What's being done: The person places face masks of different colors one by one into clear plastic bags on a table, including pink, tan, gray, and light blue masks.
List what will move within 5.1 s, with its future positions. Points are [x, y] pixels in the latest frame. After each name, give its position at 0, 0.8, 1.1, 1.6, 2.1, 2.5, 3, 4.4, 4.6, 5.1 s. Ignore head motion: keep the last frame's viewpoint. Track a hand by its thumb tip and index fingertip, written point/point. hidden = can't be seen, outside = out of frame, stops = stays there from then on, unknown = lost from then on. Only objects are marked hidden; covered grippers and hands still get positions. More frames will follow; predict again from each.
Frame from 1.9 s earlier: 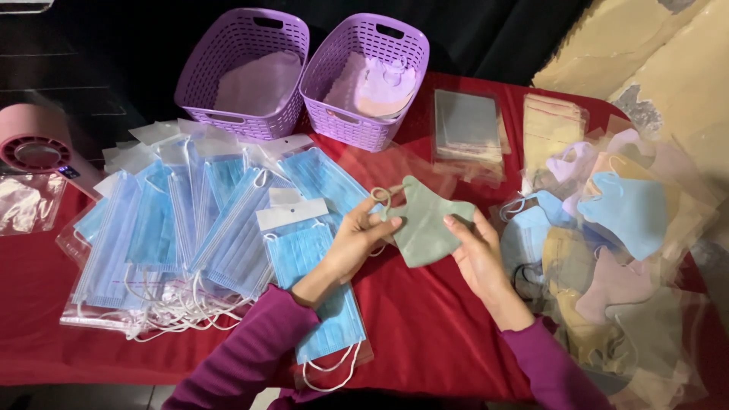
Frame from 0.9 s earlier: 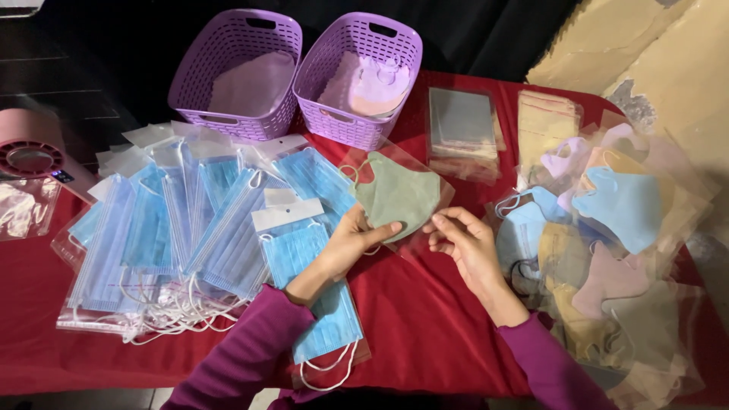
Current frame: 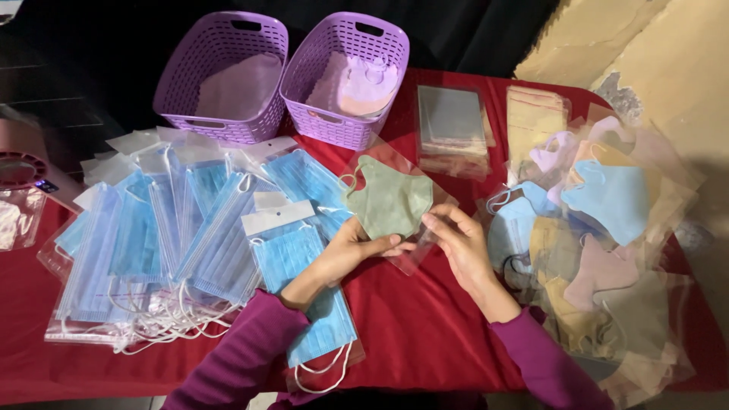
green face mask: [390, 198] [618, 138] [626, 159] stops
clear plastic bag: [396, 203] [617, 146] [629, 162] stops
lavender face mask: [368, 83] [368, 83] [368, 83] [368, 83] [368, 83] [373, 77] [374, 77] [363, 235] stops
clear plastic bag: [451, 122] [451, 122] [451, 122] [451, 122] [451, 122] [451, 122] [451, 122] [451, 122] [450, 121] [415, 160]
left hand: [403, 237]/[404, 219] [382, 224]/[388, 196] [379, 225]/[388, 200] [362, 208]/[375, 190] [354, 87]/[348, 74] [356, 85]/[345, 74] [350, 80]/[348, 77] [343, 208]/[350, 196] [344, 207]/[356, 197] [389, 194]/[390, 182]
right hand: [427, 219]/[429, 210] [649, 165]/[656, 165] [715, 184]/[711, 178] [421, 252]/[417, 223] [418, 251]/[412, 224] [418, 249]/[413, 222] [419, 249]/[414, 222] [453, 134]/[457, 121] [457, 136]/[457, 134] [425, 198]/[423, 193]

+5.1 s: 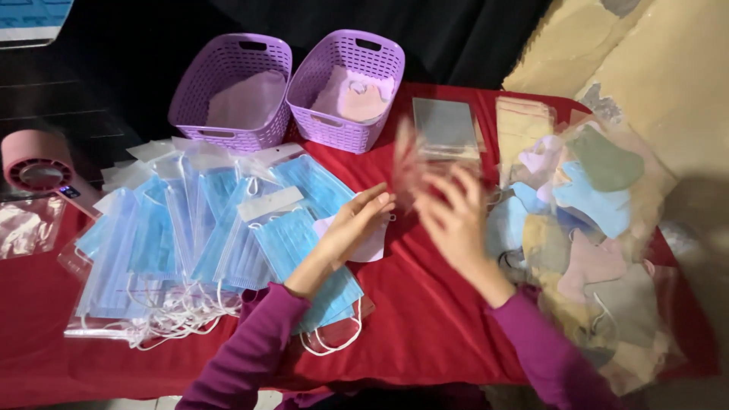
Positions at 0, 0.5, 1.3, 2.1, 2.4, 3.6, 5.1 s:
lavender face mask: [364, 237] [364, 237] [418, 235] [437, 231] [425, 218] [425, 216] [413, 230]
clear plastic bag: [410, 163] [354, 176] [352, 172] [361, 172] [355, 173] [369, 178] [379, 179]
left hand: [386, 193]/[387, 184] [343, 182]/[340, 159] [344, 178]/[342, 158] [353, 183]/[352, 164] [357, 188]/[356, 167] [374, 203]/[367, 178] [387, 213]/[385, 194]
right hand: [420, 198]/[419, 193] [387, 251]/[387, 230] [418, 225]/[428, 198] [434, 220]/[431, 200] [429, 206]/[425, 197] [432, 205]/[424, 198] [406, 235]/[417, 209]

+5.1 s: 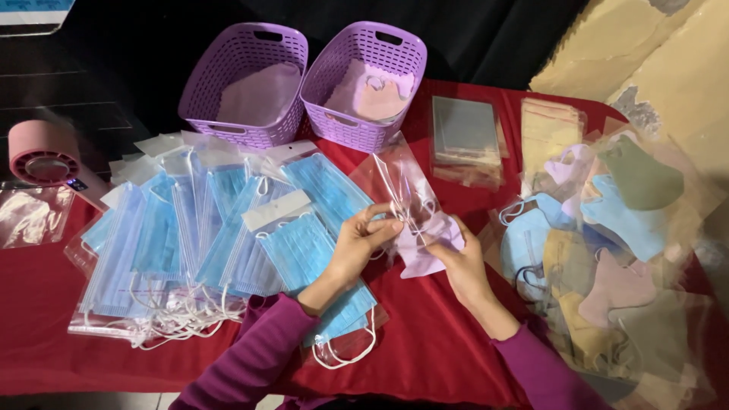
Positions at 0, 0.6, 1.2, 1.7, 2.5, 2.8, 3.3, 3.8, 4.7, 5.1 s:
lavender face mask: [427, 244] [431, 247] [432, 250] [430, 239] [409, 213] [405, 216] [409, 214] [421, 226] [409, 203] [407, 199]
clear plastic bag: [394, 188] [389, 188] [409, 192] [410, 195] [405, 204] [405, 208] [406, 208] [426, 222] [421, 208] [420, 207]
left hand: [401, 226]/[399, 205] [385, 212]/[384, 199] [418, 247]/[411, 210] [414, 241]/[403, 201] [406, 230]/[394, 201] [409, 226]/[402, 207] [418, 236]/[409, 232] [413, 236]/[408, 209] [393, 218]/[394, 202] [391, 215]/[389, 200]
right hand: [419, 248]/[432, 221] [420, 237]/[430, 224] [420, 240]/[435, 227] [427, 229]/[442, 210] [432, 229]/[436, 220] [433, 231]/[435, 225] [435, 227]/[438, 223] [425, 227]/[428, 222] [440, 220]/[431, 211] [511, 208]/[452, 197]

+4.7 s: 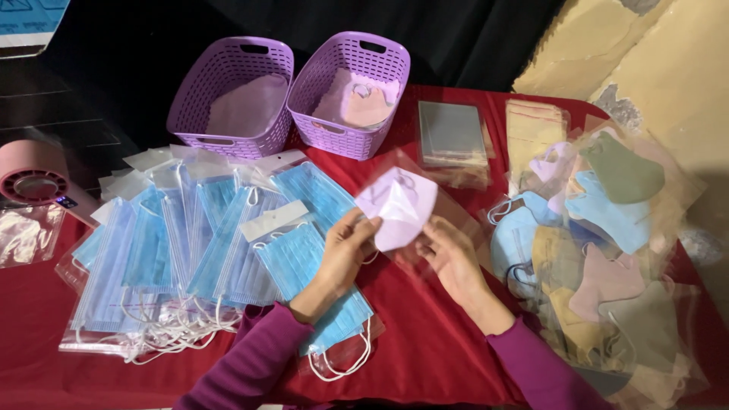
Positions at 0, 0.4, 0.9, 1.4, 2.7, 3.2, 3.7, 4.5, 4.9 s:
lavender face mask: [398, 206] [395, 202] [534, 135] [606, 172] stops
clear plastic bag: [410, 211] [409, 209] [539, 141] [610, 173] stops
pink face mask: [366, 107] [366, 107] [366, 107] [366, 107] [371, 108] [366, 92] [381, 224] [369, 233] [369, 233]
clear plastic bag: [452, 136] [452, 136] [452, 136] [452, 136] [452, 136] [452, 136] [452, 136] [448, 132] [428, 144]
left hand: [380, 221]/[381, 206] [379, 218]/[377, 204] [362, 209]/[369, 192] [343, 202]/[349, 184] [374, 123]/[352, 105] [347, 89]/[345, 78] [352, 193]/[353, 173] [334, 195]/[343, 188] [352, 190]/[364, 183]
right hand: [428, 221]/[418, 213] [495, 207]/[439, 198] [579, 160]/[597, 136] [673, 190]/outside [413, 239]/[411, 210] [414, 239]/[413, 212] [429, 219]/[425, 202] [456, 139]/[458, 140] [439, 174]/[435, 162]

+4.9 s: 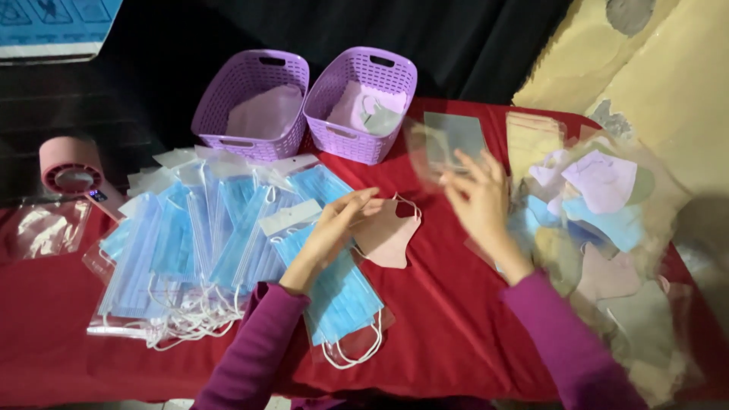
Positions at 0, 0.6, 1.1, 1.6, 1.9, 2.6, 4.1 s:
pink face mask: [386, 235] [386, 235] [386, 235] [403, 220] [417, 216] [413, 231] [416, 242]
clear plastic bag: [436, 154] [375, 201] [376, 198] [364, 192] [358, 191] [377, 191] [392, 207]
left hand: [366, 195]/[377, 189] [360, 200]/[358, 185] [350, 190]/[348, 178] [344, 185]/[342, 171] [336, 182]/[333, 167] [358, 189]/[362, 171] [391, 229]/[390, 197]
right hand: [446, 183]/[443, 172] [412, 226]/[410, 211] [389, 247]/[408, 223] [422, 222]/[424, 207] [435, 214]/[437, 194] [425, 221]/[424, 197] [418, 220]/[413, 213]

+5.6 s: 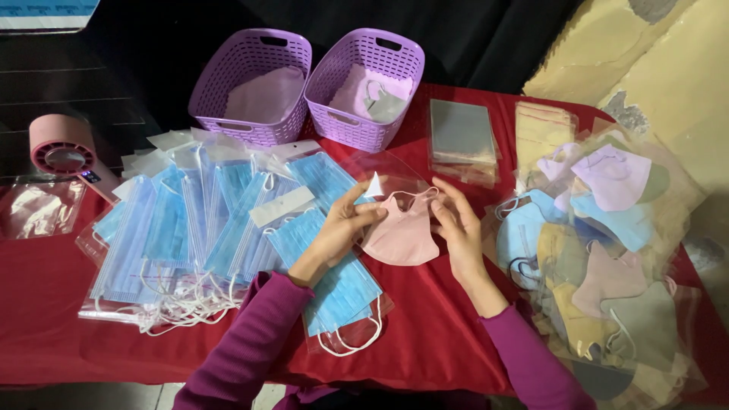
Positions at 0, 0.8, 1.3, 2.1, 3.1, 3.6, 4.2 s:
pink face mask: [401, 231] [396, 223] [408, 233] [398, 213] [392, 204] [391, 208] [394, 200]
left hand: [383, 212]/[380, 185] [377, 200]/[370, 174] [396, 223]/[398, 194] [366, 193]/[367, 164] [361, 189]/[343, 158] [367, 196]/[338, 154] [370, 197]/[365, 167]
right hand: [434, 203]/[435, 184] [415, 212]/[414, 201] [423, 211]/[422, 204] [415, 220]/[412, 210] [417, 216]/[415, 212] [414, 217]/[411, 220] [418, 215]/[414, 212]

